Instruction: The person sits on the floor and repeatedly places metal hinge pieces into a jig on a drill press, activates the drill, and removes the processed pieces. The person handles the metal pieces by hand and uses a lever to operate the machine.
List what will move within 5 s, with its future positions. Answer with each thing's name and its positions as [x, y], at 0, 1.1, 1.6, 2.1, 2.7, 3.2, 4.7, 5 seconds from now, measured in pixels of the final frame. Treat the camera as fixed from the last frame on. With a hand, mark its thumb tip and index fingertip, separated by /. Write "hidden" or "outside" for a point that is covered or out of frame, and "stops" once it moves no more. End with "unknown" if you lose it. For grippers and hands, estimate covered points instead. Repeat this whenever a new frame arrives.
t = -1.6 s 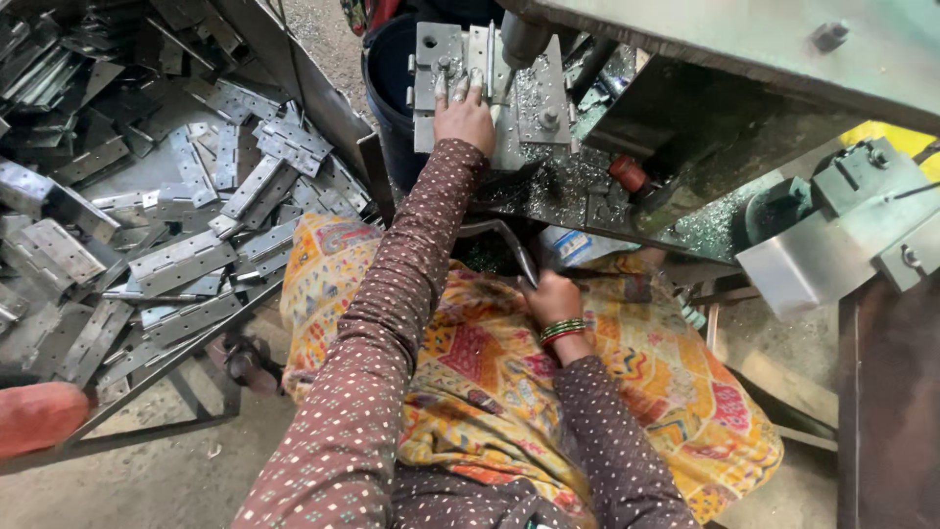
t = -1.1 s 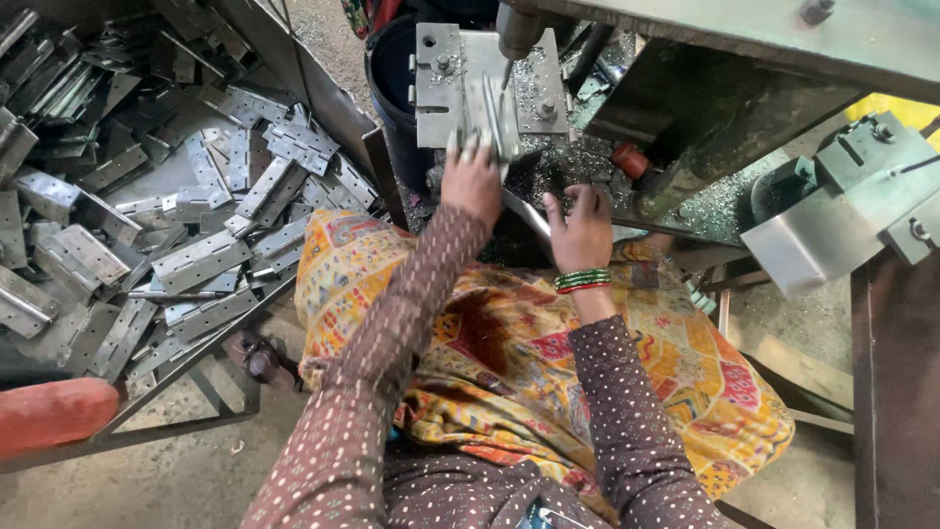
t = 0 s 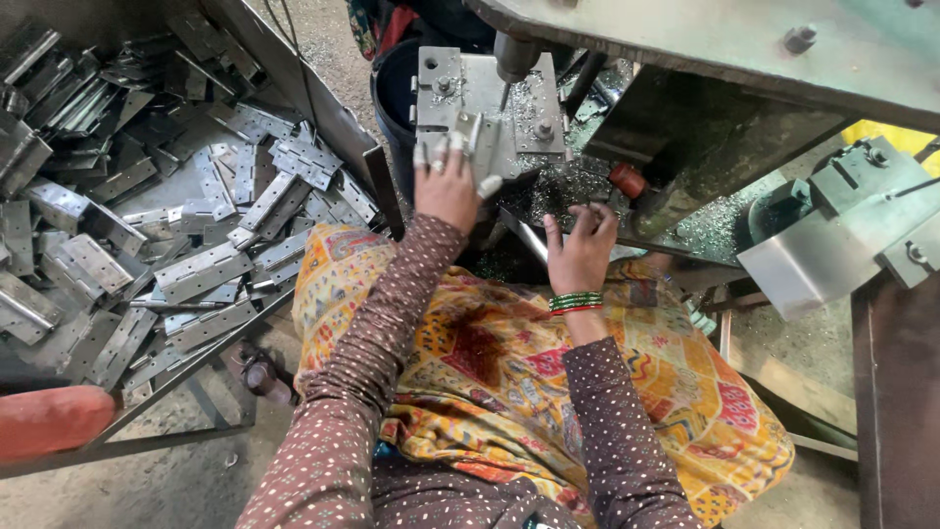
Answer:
steel hinge: [474, 147] [485, 109] [485, 106] [484, 98] [469, 74] [479, 70] stops
steel hinge: [203, 272] [203, 272] [203, 272] [203, 272] [203, 272] [184, 263] [172, 263] [194, 252]
left hand: [487, 183]/[461, 151] [494, 143]/[480, 127] [487, 157]/[481, 149] [487, 149]/[483, 141] [486, 131]/[484, 126] [227, 250]/[200, 235] [193, 271]/[189, 251] [233, 249]/[206, 228]
right hand: [546, 215]/[576, 211] [523, 273]/[546, 275] [526, 270]/[549, 267] [521, 282]/[544, 282] [526, 281]/[551, 288] [533, 257]/[564, 257] [529, 259]/[557, 264] [526, 269]/[552, 268]

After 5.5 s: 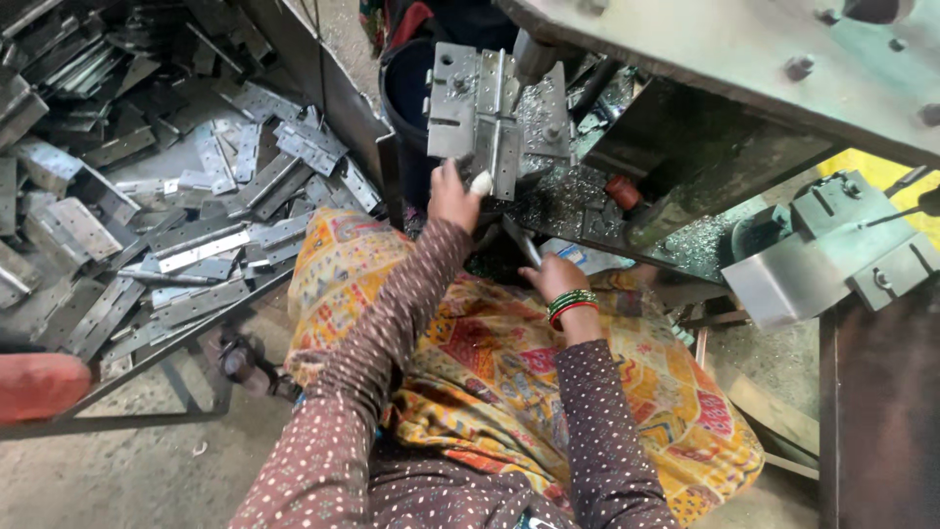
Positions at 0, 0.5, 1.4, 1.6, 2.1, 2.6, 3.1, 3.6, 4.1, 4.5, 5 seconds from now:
bent metal drill press lever: [524, 244] [525, 237] [529, 237] [519, 266] [526, 242] [528, 246] [522, 261] [539, 238] [529, 236] [525, 240] [520, 234]
steel hinge: [495, 157] [499, 140] [499, 124] [498, 127] [501, 106] [503, 103] [502, 88] [516, 170] [464, 139] [480, 161] [500, 133]
left hand: [479, 188]/[466, 161] [495, 178]/[488, 165] [500, 164]/[490, 156] [498, 164]/[490, 158] [499, 151]/[499, 141] [499, 153]/[494, 149] [497, 141]/[493, 138] [509, 199]/[508, 187] [498, 152]/[503, 125] [480, 179]/[459, 154] [508, 155]/[494, 144]
right hand: [522, 273]/[545, 272] [524, 266]/[546, 264] [527, 267]/[551, 271] [520, 290]/[541, 298] [526, 274]/[547, 279] [525, 273]/[548, 274] [521, 282]/[543, 291] [555, 220]/[582, 217] [550, 225]/[576, 223] [541, 233]/[562, 233] [529, 245]/[552, 244]

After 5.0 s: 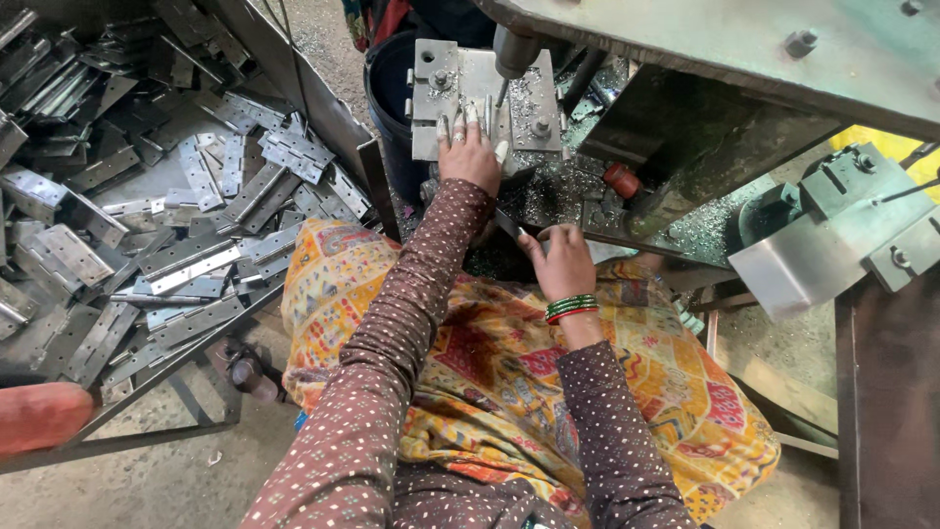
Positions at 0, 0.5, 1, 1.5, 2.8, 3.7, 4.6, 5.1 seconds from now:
bent metal drill press lever: [514, 232] [515, 249] [513, 268] [514, 257] [517, 245] [519, 257] [513, 228] [520, 239]
steel hinge: [485, 129] [488, 133] [478, 129] [483, 113] [483, 78] [486, 74] [483, 65] [483, 65]
steel hinge: hidden hidden hidden hidden hidden hidden [263, 249] [240, 263]
left hand: [496, 150]/[481, 139] [491, 161]/[479, 142] [491, 150]/[483, 125] [481, 159]/[474, 149] [489, 138]/[477, 132] [495, 135]/[479, 133] [284, 281]/[277, 243] [250, 271]/[246, 265]
right hand: [524, 243]/[548, 240] [516, 277]/[535, 268] [516, 290]/[536, 292] [515, 283]/[538, 288] [518, 271]/[544, 274] [519, 285]/[541, 295] [521, 260]/[552, 264] [522, 266]/[552, 270]

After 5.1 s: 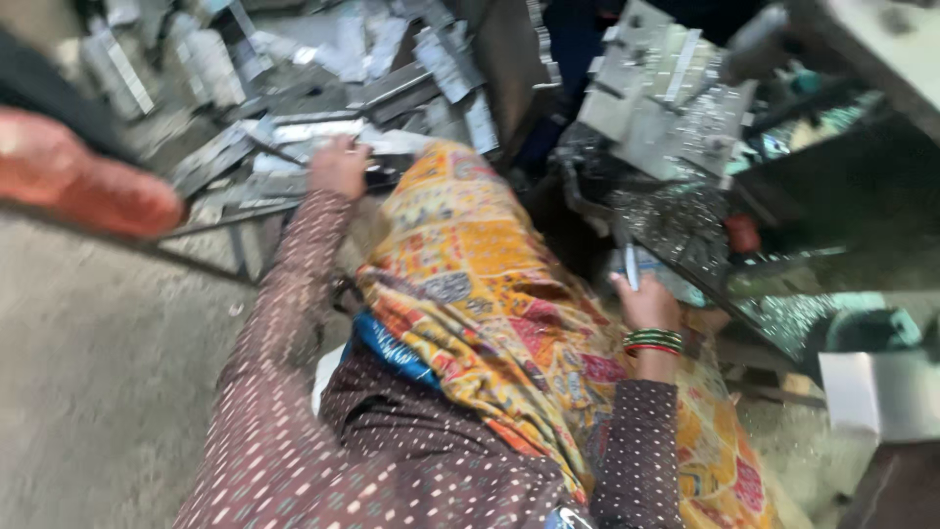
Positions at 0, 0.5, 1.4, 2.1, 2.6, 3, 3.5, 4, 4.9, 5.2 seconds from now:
bent metal drill press lever: [624, 247] [624, 250] [632, 242] [638, 244] [635, 244] [621, 255] [616, 257] [630, 250] [613, 265] [618, 256]
steel hinge: [360, 143] [573, 47] [659, 131] [652, 155] [659, 132] [676, 119] [666, 110] [666, 109] [688, 72] [683, 77]
left hand: [365, 155]/[363, 147] [549, 95]/[552, 76] [649, 174]/[640, 145] [633, 201]/[624, 185] [645, 179]/[637, 155] [642, 168]/[639, 149] [641, 149]/[637, 137] [635, 164]/[633, 151] [648, 127]/[645, 125] [650, 133]/[640, 132]
right hand: [614, 273]/[638, 290] [613, 274]/[633, 291] [618, 271]/[639, 283] [622, 271]/[645, 282] [622, 270]/[645, 279] [606, 285]/[620, 301] [608, 282]/[625, 297] [614, 279]/[634, 292] [601, 287]/[619, 304] [608, 280]/[627, 294]

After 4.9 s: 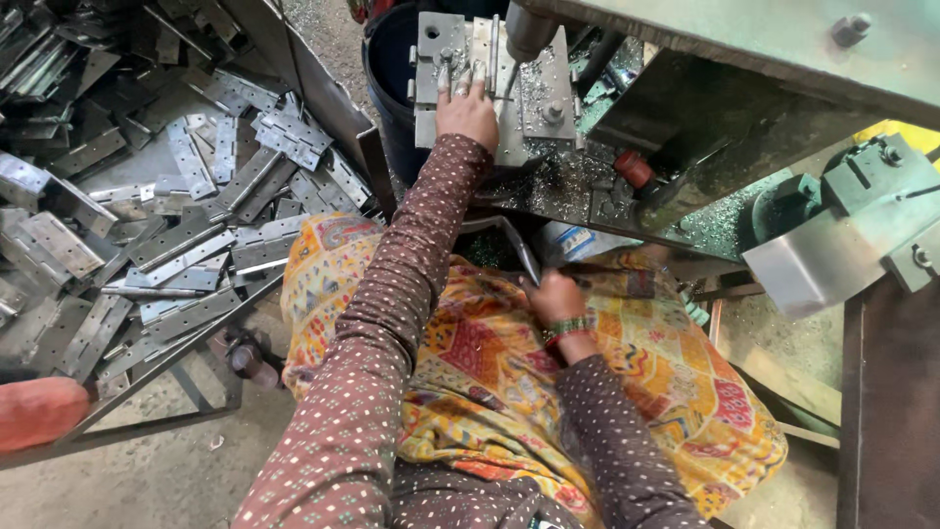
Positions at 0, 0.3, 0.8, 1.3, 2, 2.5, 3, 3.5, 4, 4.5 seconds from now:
bent metal drill press lever: [521, 250] [521, 241] [528, 227] [517, 219] [516, 218] [524, 217] [519, 223] [523, 238] [522, 227] [522, 216]
steel hinge: [492, 56] [490, 61] [503, 145] [452, 100] [491, 116] [492, 116] [489, 107] [497, 103] [493, 88] [489, 84]
left hand: [484, 117]/[483, 116] [489, 122]/[482, 124] [493, 167]/[489, 160] [481, 130]/[482, 100] [497, 161]/[482, 139] [496, 155]/[482, 133] [491, 150]/[478, 134] [494, 148]/[484, 129] [487, 126]/[480, 115] [489, 132]/[483, 126]
right hand: [519, 275]/[545, 282] [522, 266]/[547, 270] [538, 221]/[563, 218] [533, 226]/[554, 228] [527, 231]/[553, 240] [520, 240]/[547, 256] [522, 250]/[541, 252] [519, 267]/[542, 273] [523, 255]/[545, 260] [519, 250]/[544, 252]

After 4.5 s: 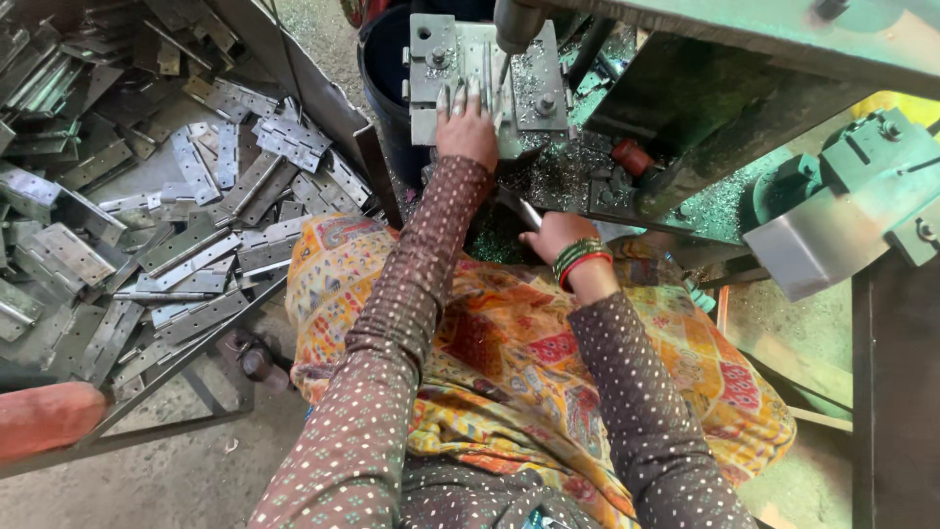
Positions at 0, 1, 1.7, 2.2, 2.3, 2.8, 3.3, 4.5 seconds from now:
bent metal drill press lever: [524, 210] [526, 236] [526, 211] [526, 217] [527, 219] [525, 229] stops
steel hinge: [486, 81] [484, 40] [480, 55] [480, 55] [480, 55] [480, 55] [480, 55] hidden
steel hinge: hidden hidden [207, 225] [237, 202] [246, 198] [360, 128] [490, 136] [489, 93]
left hand: [487, 128]/[482, 123] [489, 111]/[482, 106] [249, 222]/[234, 199] [259, 198]/[248, 190] [252, 203]/[246, 199] [364, 154]/[355, 144] [497, 178]/[488, 149] [486, 130]/[480, 118]
right hand: [522, 244]/[548, 246] [522, 263]/[546, 269] [529, 242]/[562, 246] [528, 245]/[558, 255] [527, 248]/[557, 255] [523, 255]/[551, 255] [520, 254]/[546, 256] [522, 261]/[547, 268]

